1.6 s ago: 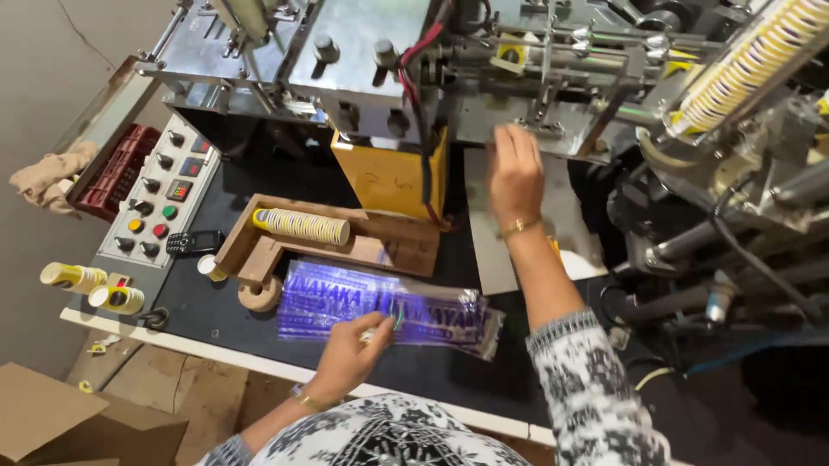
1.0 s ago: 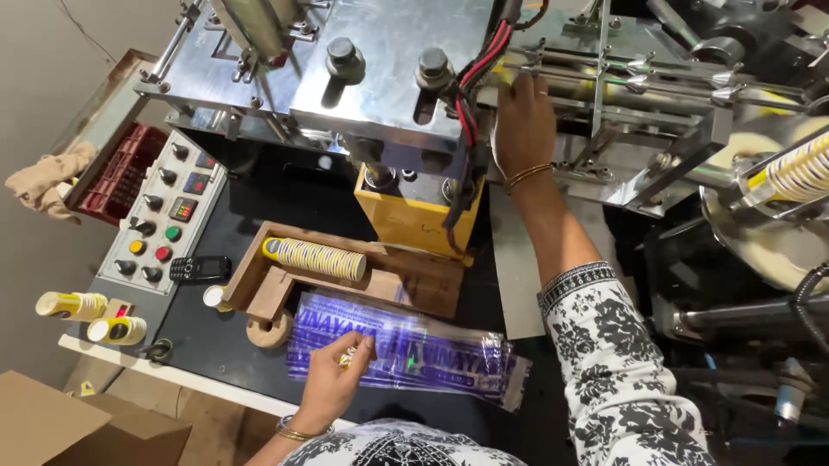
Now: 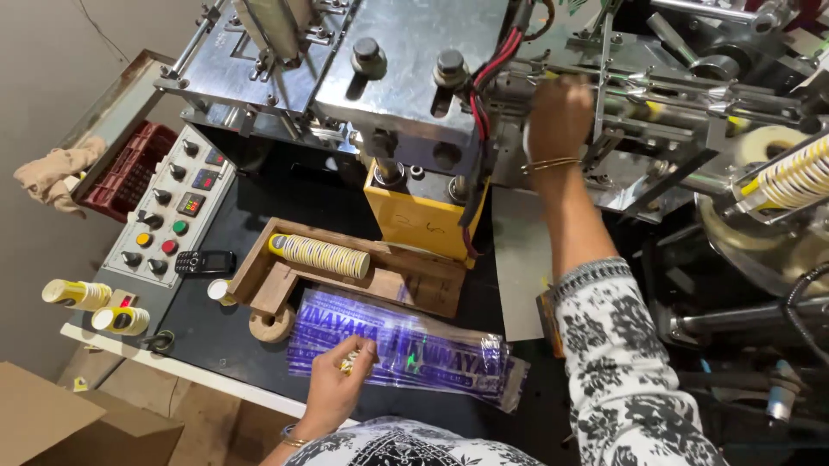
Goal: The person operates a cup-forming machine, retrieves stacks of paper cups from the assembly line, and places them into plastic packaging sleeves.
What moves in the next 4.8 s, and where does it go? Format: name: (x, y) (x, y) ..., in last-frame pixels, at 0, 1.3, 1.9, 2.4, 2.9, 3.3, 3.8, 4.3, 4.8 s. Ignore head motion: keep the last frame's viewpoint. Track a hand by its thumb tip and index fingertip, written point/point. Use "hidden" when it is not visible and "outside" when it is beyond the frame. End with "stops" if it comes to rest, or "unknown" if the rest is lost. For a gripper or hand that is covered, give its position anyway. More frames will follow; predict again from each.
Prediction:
crumpled paper wad: (348, 362) (441, 360) (448, 365) (424, 392) (368, 339) (300, 301) (293, 299) (310, 313) (329, 325)
left hand: (373, 345)/(376, 359) (460, 378)/(473, 338) (444, 374)/(463, 354) (414, 405)/(424, 377) (346, 371)/(354, 292) (310, 300)/(325, 288) (313, 293)/(315, 304) (336, 308)/(337, 320) (352, 311)/(355, 325)
right hand: (546, 88)/(545, 93) (485, 348)/(483, 332) (478, 333)/(446, 325) (451, 356)/(431, 361) (414, 309)/(405, 293) (317, 285)/(360, 251) (501, 298)/(503, 293) (569, 177)/(575, 165) (542, 110)/(543, 112)

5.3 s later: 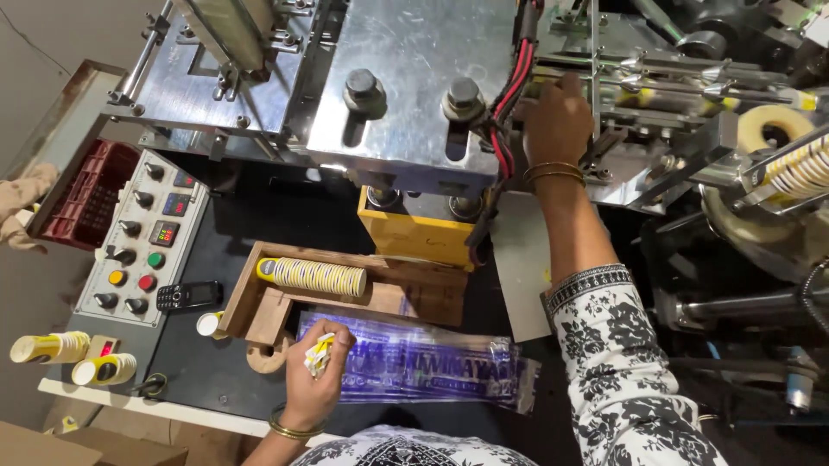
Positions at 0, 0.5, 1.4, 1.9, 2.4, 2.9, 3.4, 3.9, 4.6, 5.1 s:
crumpled paper wad: (319, 353) (309, 367) (356, 368) (372, 357) (361, 352) (465, 386) (444, 377) (427, 368) stops
yellow paper cup blank: hidden hidden (579, 115) (579, 115) (560, 155) (503, 389) (478, 379) (460, 367) stops
orange push-button box: (577, 305) (576, 303) (583, 321) (583, 322) (583, 322) (591, 323) (583, 328) (582, 324) stops
left hand: (345, 335)/(349, 345) (336, 343)/(342, 352) (383, 352)/(380, 358) (400, 343)/(396, 349) (389, 344)/(385, 328) (500, 410)/(498, 375) (474, 391)/(464, 363) (460, 381)/(446, 358) stops
right hand: (536, 104)/(547, 98) (575, 290)/(589, 281) (564, 339)/(602, 323) (587, 157)/(599, 147) (591, 168)/(601, 161) (569, 362)/(582, 347) (575, 356)/(596, 336) (568, 351)/(599, 320) (568, 347)/(586, 308) (570, 345)/(592, 309)

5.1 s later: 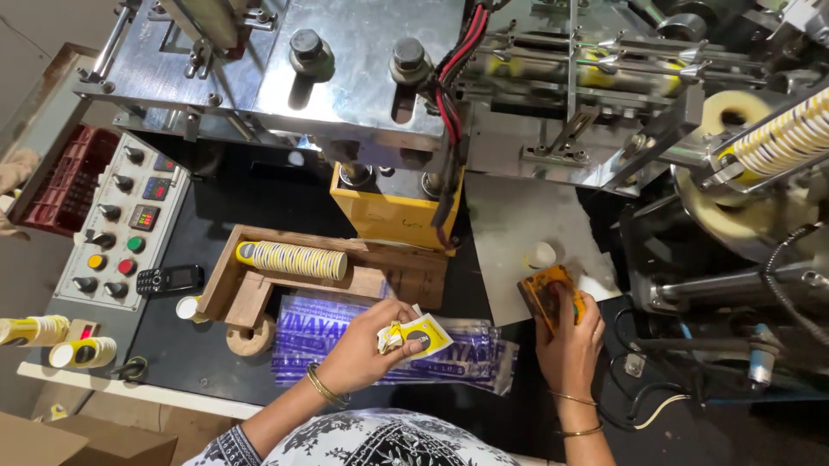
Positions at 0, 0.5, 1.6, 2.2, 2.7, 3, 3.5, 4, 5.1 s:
crumpled paper wad: (390, 338) (386, 336) (380, 320) (373, 321) (373, 317) (373, 314) (368, 315) (373, 324) outside
orange push-button box: (552, 296) (554, 293) (553, 293) (553, 293) (554, 290) (554, 290) (555, 289) (568, 291) (561, 297)
left hand: (423, 347)/(409, 325) (420, 344)/(408, 323) (396, 329)/(395, 315) (392, 311)/(392, 320) (389, 308)/(391, 319) (388, 306)/(388, 319) (385, 302)/(394, 310) (391, 313)/(386, 328) outside
right hand: (540, 319)/(560, 282) (541, 317)/(561, 284) (541, 315)/(562, 280) (542, 316)/(563, 282) (542, 314)/(563, 280) (543, 316)/(564, 280) (545, 313)/(566, 280) (547, 317)/(575, 280) (505, 389)/(475, 371)

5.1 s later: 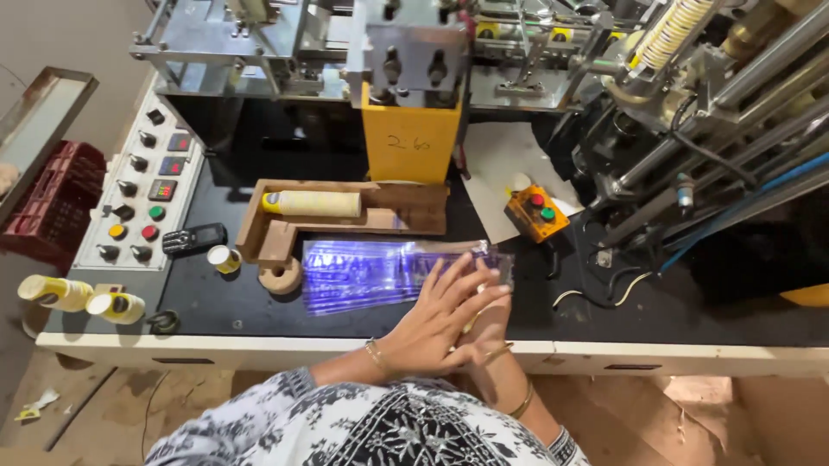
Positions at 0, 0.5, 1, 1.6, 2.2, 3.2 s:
crumpled paper wad: (469, 321) (350, 364) (339, 360) (328, 357) (313, 367) (369, 381)
left hand: (486, 346)/(500, 289) (352, 368)/(351, 333) (294, 343)/(302, 340) (310, 363)/(294, 313) (314, 376)/(327, 351) (362, 376)/(374, 361)
right hand: (499, 274)/(474, 263) (381, 305)/(349, 305) (323, 330)/(293, 337) (338, 345)/(333, 334) (315, 366)/(312, 336) (371, 392)/(360, 347)

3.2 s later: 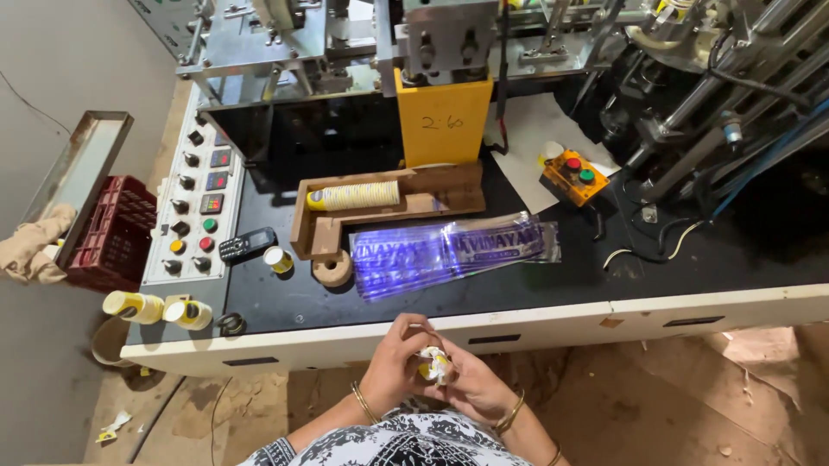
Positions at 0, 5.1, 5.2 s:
long stack of paper cups: (674, 8) outside (635, 88)
left hand: (427, 361)/(437, 345) (617, 29)/outside (517, 158)/(543, 100)
right hand: (439, 374)/(419, 335) (761, 30)/outside (625, 135)/(758, 114)

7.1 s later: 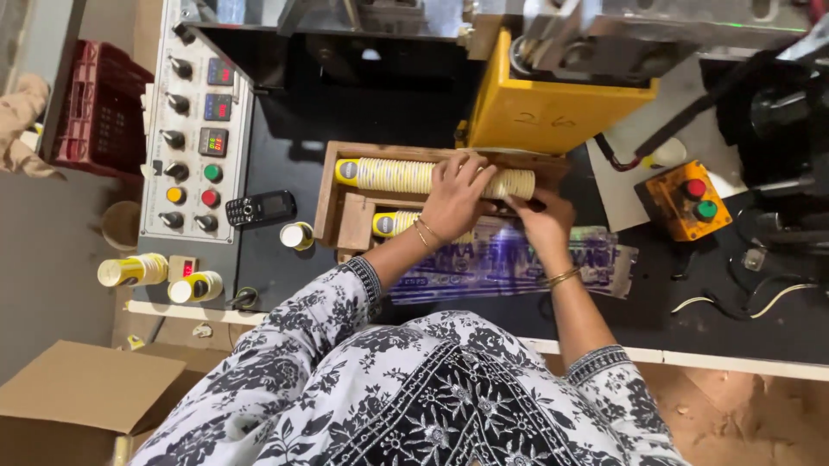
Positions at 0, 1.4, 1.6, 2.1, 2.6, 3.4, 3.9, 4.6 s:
long stack of paper cups: (396, 224) (396, 224) (396, 224) (441, 209) (444, 215) (432, 211) stops
stack of paper cups: (389, 175) (390, 176) (390, 178) (417, 165) stops
short stack of paper cups: (499, 183) (492, 184) (514, 188) (490, 212) hidden hidden hidden hidden
purple printed plastic sleeve: (499, 261) (499, 261) (499, 261) (499, 261) (499, 261) (514, 269) (480, 268) (459, 208)
left hand: (492, 207)/(495, 167) (490, 206)/(489, 175) (489, 201)/(495, 170) (416, 216)/(422, 188) (404, 233)/(409, 204) (480, 271)/(488, 234) (395, 251)/(397, 240) (314, 192)/(324, 191)
right hand: (510, 195)/(522, 187) (498, 193)/(511, 182) (511, 197)/(518, 186) (492, 226)/(498, 217) (482, 234)/(503, 203) (498, 252)/(500, 244) (628, 233)/(621, 217) (640, 189)/(627, 219)

